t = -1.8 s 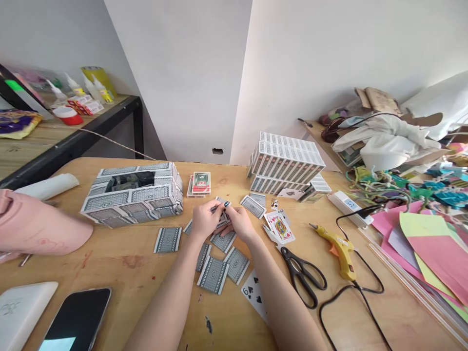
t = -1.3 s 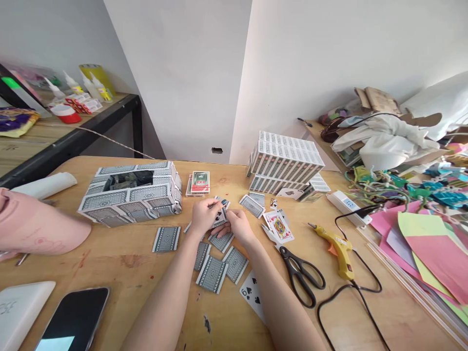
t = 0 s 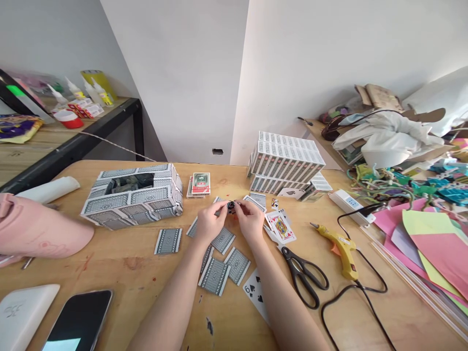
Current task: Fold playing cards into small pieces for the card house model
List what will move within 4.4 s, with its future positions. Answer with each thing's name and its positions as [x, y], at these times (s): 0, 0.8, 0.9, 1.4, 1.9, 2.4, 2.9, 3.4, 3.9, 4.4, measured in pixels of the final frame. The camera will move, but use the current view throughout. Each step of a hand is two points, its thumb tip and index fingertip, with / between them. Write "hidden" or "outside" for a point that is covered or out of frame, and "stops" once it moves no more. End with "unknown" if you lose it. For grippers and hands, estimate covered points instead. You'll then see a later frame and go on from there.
left hand: [226, 208]/[230, 203] [226, 207]/[230, 203] [226, 207]/[230, 202] [219, 204]/[225, 199] [226, 202]/[228, 201] [223, 199]/[226, 202] [227, 203]/[222, 192] [221, 200]/[223, 194] [223, 202]/[227, 196] [222, 202]/[229, 196]

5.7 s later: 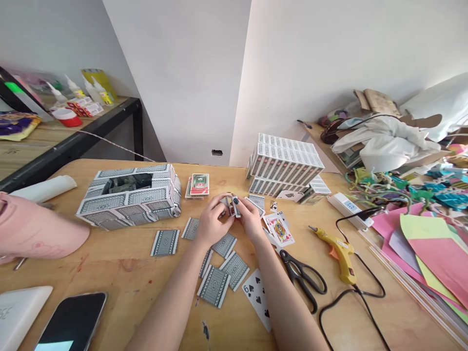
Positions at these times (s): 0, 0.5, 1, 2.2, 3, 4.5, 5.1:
left hand: [230, 215]/[229, 218] [226, 220]/[225, 222] [227, 218]/[225, 221] [223, 207]/[226, 206] [233, 215]/[230, 194] [224, 211]/[225, 194] [220, 203]/[222, 202]
right hand: [237, 202]/[232, 198] [234, 202]/[229, 198] [231, 205]/[228, 203] [223, 216]/[233, 191] [237, 207]/[237, 191] [233, 207]/[231, 198] [232, 208]/[228, 202]

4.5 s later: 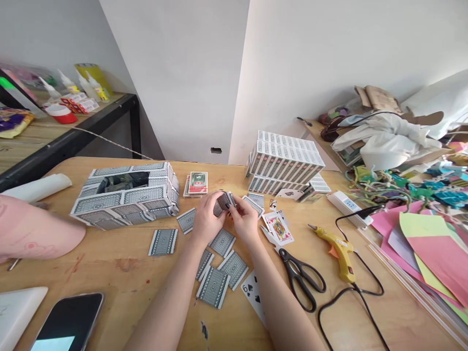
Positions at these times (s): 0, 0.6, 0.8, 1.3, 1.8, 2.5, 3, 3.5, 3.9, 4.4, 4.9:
folded patterned playing card: [224, 203] [224, 205] [225, 207] [223, 207] [224, 211] [224, 210] [227, 212] [220, 212] [202, 225] [190, 210] [190, 210]
folded patterned playing card: [222, 243] [222, 243] [222, 243] [222, 243] [222, 243] [222, 243] [222, 243] [222, 243] [222, 243] [223, 239] [204, 229]
folded patterned playing card: [205, 263] [205, 263] [205, 263] [205, 263] [205, 263] [205, 263] [205, 263] [205, 263] [205, 263] [198, 265] [186, 263]
folded patterned playing card: [213, 287] [213, 287] [213, 287] [213, 287] [213, 287] [213, 287] [213, 287] [213, 287] [213, 287] [223, 307] [196, 275]
left hand: [223, 210]/[224, 193] [219, 202]/[221, 201] [219, 199]/[218, 197] [220, 199]/[221, 201] [220, 199]/[222, 207] [221, 197]/[222, 212] [222, 202]/[224, 214] [213, 196]/[210, 213] [194, 218]/[193, 224] [241, 261]/[240, 260] [235, 273]/[241, 250]
right hand: [232, 206]/[230, 197] [231, 207]/[227, 201] [233, 204]/[233, 199] [225, 208]/[226, 210] [230, 204]/[229, 211] [234, 203]/[230, 209] [236, 204]/[231, 210] [226, 204]/[225, 212] [251, 202]/[245, 208] [255, 211]/[255, 204] [255, 211]/[251, 207]

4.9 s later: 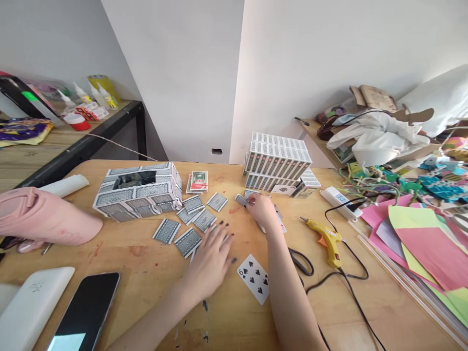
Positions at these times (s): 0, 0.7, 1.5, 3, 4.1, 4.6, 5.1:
folded patterned playing card: [188, 243] [181, 236] stops
folded patterned playing card: [227, 248] [214, 236] stops
six of spades card: [254, 279] [252, 256] [227, 206] [212, 198] [213, 194] [222, 199] [225, 197]
red queen playing card: hidden [271, 220] [269, 205] [240, 207] [232, 222] stops
low spades playing card: hidden hidden [258, 200] [228, 197] [240, 194] stops
left hand: [231, 257]/[236, 238] [242, 257]/[247, 256] [227, 205]/[230, 207] [215, 199]/[215, 192] [212, 193]/[210, 197] [219, 195]/[218, 190] [218, 195]/[220, 193]
right hand: [251, 205]/[248, 202] [275, 209]/[277, 206] [272, 201]/[270, 199] [244, 206]/[242, 203] [243, 192]/[243, 194] [226, 200]/[227, 200] [233, 196]/[233, 202]

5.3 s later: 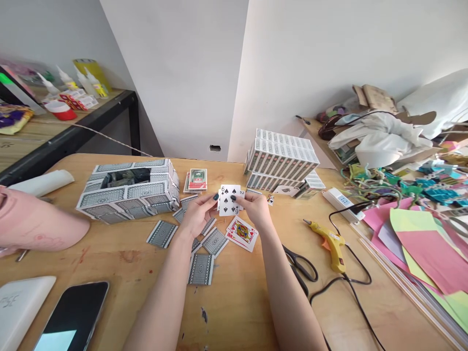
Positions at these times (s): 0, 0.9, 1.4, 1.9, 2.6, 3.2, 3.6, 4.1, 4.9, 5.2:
six of spades card: [230, 200] [229, 201] [224, 201] [223, 203] [219, 203] [219, 205] [218, 206] [215, 206] [219, 201] [218, 205]
left hand: [220, 199]/[223, 195] [224, 199]/[223, 197] [219, 196]/[219, 190] [217, 197]/[218, 194] [211, 193]/[211, 197] [209, 193]/[210, 200] [210, 193]/[210, 198] [206, 193]/[208, 197] [211, 196]/[209, 189] [210, 198]/[210, 194]
right hand: [235, 198]/[234, 202] [236, 198]/[238, 201] [232, 196]/[233, 193] [233, 195]/[230, 193] [227, 197]/[223, 189] [226, 198]/[222, 190] [224, 200]/[221, 190] [221, 202]/[219, 191] [225, 198]/[226, 188] [227, 196]/[228, 200]

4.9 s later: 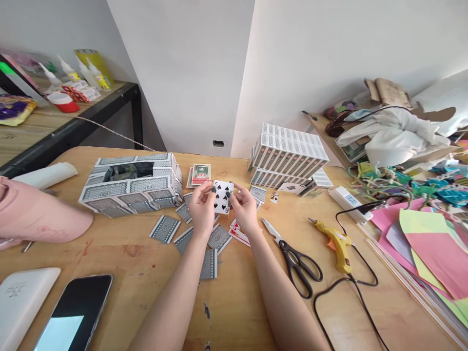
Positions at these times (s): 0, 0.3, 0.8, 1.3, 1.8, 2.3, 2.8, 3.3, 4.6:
six of spades card: [223, 197] [222, 201] [224, 201] [228, 201] [228, 202] [229, 202] [230, 204] [229, 205] [226, 205]
left hand: [215, 192]/[213, 185] [213, 194]/[213, 190] [218, 194]/[217, 186] [222, 196]/[222, 185] [222, 196]/[223, 185] [223, 196]/[223, 186] [224, 198]/[223, 188] [224, 197]/[223, 190] [219, 198]/[220, 194]
right hand: [230, 194]/[231, 185] [232, 192]/[232, 196] [233, 191]/[231, 196] [237, 191]/[235, 185] [237, 192]/[235, 185] [237, 192]/[235, 184] [238, 193]/[234, 186] [237, 194]/[233, 187] [235, 201]/[231, 199]

